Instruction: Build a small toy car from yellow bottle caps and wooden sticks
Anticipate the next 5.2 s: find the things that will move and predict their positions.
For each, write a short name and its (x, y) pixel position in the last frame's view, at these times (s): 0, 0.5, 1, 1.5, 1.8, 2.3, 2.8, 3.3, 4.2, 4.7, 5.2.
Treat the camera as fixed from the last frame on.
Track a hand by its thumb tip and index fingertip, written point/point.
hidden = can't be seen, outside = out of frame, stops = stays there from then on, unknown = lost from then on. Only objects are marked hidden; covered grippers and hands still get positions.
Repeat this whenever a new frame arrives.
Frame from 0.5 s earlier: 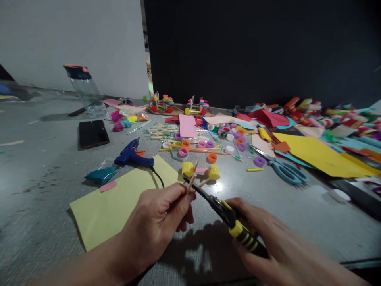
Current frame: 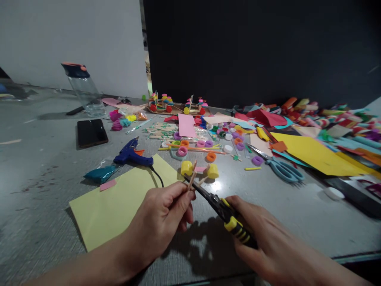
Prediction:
yellow and black cutting pliers: (227, 215) (265, 185) (271, 189) (271, 189) (271, 189) (266, 189) (277, 193) (232, 212) (232, 215) (228, 215) (222, 210)
small bunch of wooden sticks: (192, 183) (195, 191) (198, 194) (196, 193) (196, 191) (189, 179) (182, 175) (187, 182) (182, 182) (188, 181) (189, 181)
left hand: (192, 193)/(190, 217) (195, 198)/(196, 215) (201, 202)/(195, 226) (190, 196)/(187, 215) (193, 195)/(189, 216) (192, 184)/(193, 197) (188, 179)/(190, 193) (188, 193)/(191, 209) (191, 192)/(189, 212) (184, 192)/(185, 214) (185, 191)/(183, 215)
right hand: (238, 237)/(222, 215) (265, 195)/(268, 181) (212, 205)/(209, 206) (212, 205)/(199, 207) (208, 198)/(201, 205) (271, 198)/(270, 184) (272, 206)/(270, 175) (247, 230)/(227, 192) (241, 232)/(220, 204) (237, 231)/(221, 222) (231, 227)/(220, 216)

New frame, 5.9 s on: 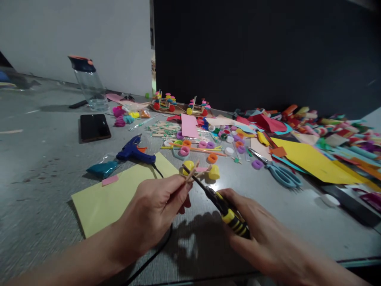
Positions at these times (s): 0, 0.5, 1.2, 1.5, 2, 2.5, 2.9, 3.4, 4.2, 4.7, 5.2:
yellow and black cutting pliers: (224, 209) (220, 207) (263, 188) (266, 189) (266, 189) (266, 189) (266, 189) (266, 189) (266, 190) (239, 215) (231, 213)
small bunch of wooden sticks: (189, 177) (188, 176) (198, 184) (198, 187) (193, 180) (192, 181) (191, 179) (191, 176) (188, 179) (189, 182) (190, 183)
left hand: (188, 187)/(185, 206) (187, 187)/(186, 208) (195, 191)/(195, 211) (194, 194)/(190, 215) (188, 186)/(186, 199) (190, 188)/(184, 199) (190, 189)/(183, 198) (197, 180)/(187, 196) (196, 182)/(197, 197) (193, 185)/(198, 198) (193, 187)/(193, 211)
right hand: (234, 230)/(218, 213) (229, 226)/(215, 208) (259, 182)/(257, 171) (206, 200)/(202, 202) (205, 190)/(195, 192) (204, 190)/(197, 192) (198, 194)/(194, 190) (204, 184)/(198, 186) (280, 196)/(267, 188) (246, 232)/(240, 193) (238, 227)/(229, 190)

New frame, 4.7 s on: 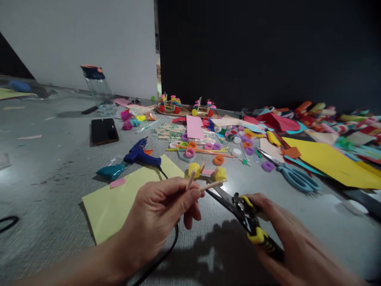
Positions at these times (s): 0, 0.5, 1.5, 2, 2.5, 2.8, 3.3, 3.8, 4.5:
yellow and black cutting pliers: (250, 222) (241, 219) (233, 215) (233, 215) (235, 218) (233, 218) (236, 217) (237, 220) (280, 193)
small bunch of wooden sticks: (195, 186) (197, 187) (194, 185) (193, 183) (192, 184) (191, 184) (195, 185) (186, 175) (191, 181)
left hand: (200, 189)/(205, 203) (200, 192)/(200, 217) (194, 194)/(193, 219) (198, 192)/(196, 215) (198, 192)/(195, 219) (199, 192)/(195, 216) (201, 195)/(197, 219) (199, 187)/(198, 206) (203, 188)/(210, 204)
right hand: (259, 240)/(250, 198) (250, 234)/(238, 194) (248, 234)/(232, 197) (243, 236)/(229, 205) (249, 242)/(226, 210) (246, 244)/(226, 203) (247, 242)/(227, 209) (246, 239)/(229, 218) (282, 196)/(280, 189)

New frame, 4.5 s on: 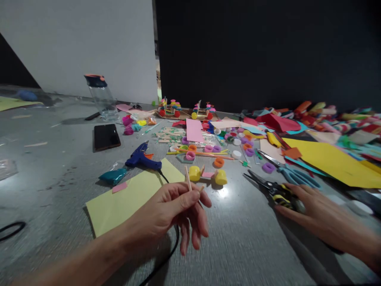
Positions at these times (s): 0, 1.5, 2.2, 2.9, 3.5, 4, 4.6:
small bunch of wooden sticks: (190, 184) (213, 204) (213, 200) (218, 205) (216, 206) (215, 199) (216, 201)
left hand: (202, 191)/(209, 207) (214, 217)/(220, 232) (221, 213)/(216, 231) (214, 211)/(210, 237) (213, 211)/(210, 235) (212, 205)/(213, 227) (209, 199)/(213, 215)
right hand: (282, 199)/(280, 191) (209, 205)/(213, 212) (206, 208)/(213, 208) (211, 208)/(215, 210) (212, 208)/(217, 215) (220, 198)/(215, 199) (211, 203)/(215, 209)

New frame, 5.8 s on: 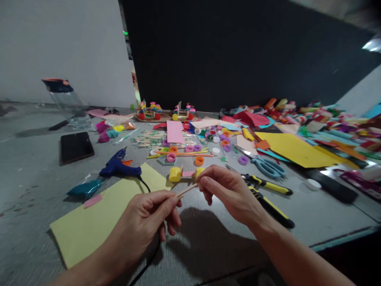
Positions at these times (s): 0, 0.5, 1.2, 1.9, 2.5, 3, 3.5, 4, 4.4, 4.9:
yellow and black cutting pliers: (258, 189) (254, 187) (259, 190) (230, 221) (225, 220) (224, 219) stops
left hand: (182, 197)/(183, 213) (178, 193)/(181, 204) (176, 199)/(182, 212) (178, 202)/(184, 214) (177, 199)/(183, 214) (177, 200)/(183, 215) (177, 198)/(183, 215) (178, 199)/(183, 219) stops
right hand: (200, 177)/(196, 185) (262, 196)/(263, 184) (273, 204)/(262, 192) (241, 245)/(225, 203) (234, 248)/(214, 206) (234, 247)/(215, 208) (234, 245)/(215, 212) stops

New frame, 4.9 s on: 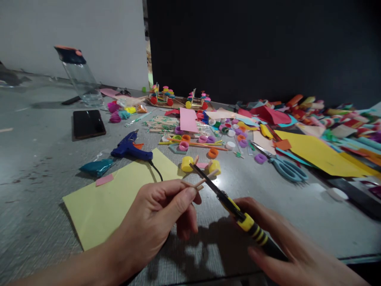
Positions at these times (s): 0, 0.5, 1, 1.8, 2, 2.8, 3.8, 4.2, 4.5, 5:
left hand: (196, 189)/(201, 211) (196, 188)/(202, 209) (198, 188)/(201, 209) (195, 193)/(200, 221) (196, 194)/(199, 225) (199, 189)/(201, 212) (201, 192)/(198, 215) (198, 196)/(193, 216) (195, 195)/(188, 224) (199, 194)/(199, 217)
right hand: (251, 244)/(229, 206) (252, 244)/(228, 205) (243, 241)/(227, 204) (258, 253)/(229, 210) (260, 256)/(227, 210) (251, 244)/(229, 203) (259, 244)/(233, 211) (256, 249)/(232, 223) (256, 251)/(229, 217) (254, 255)/(227, 209)

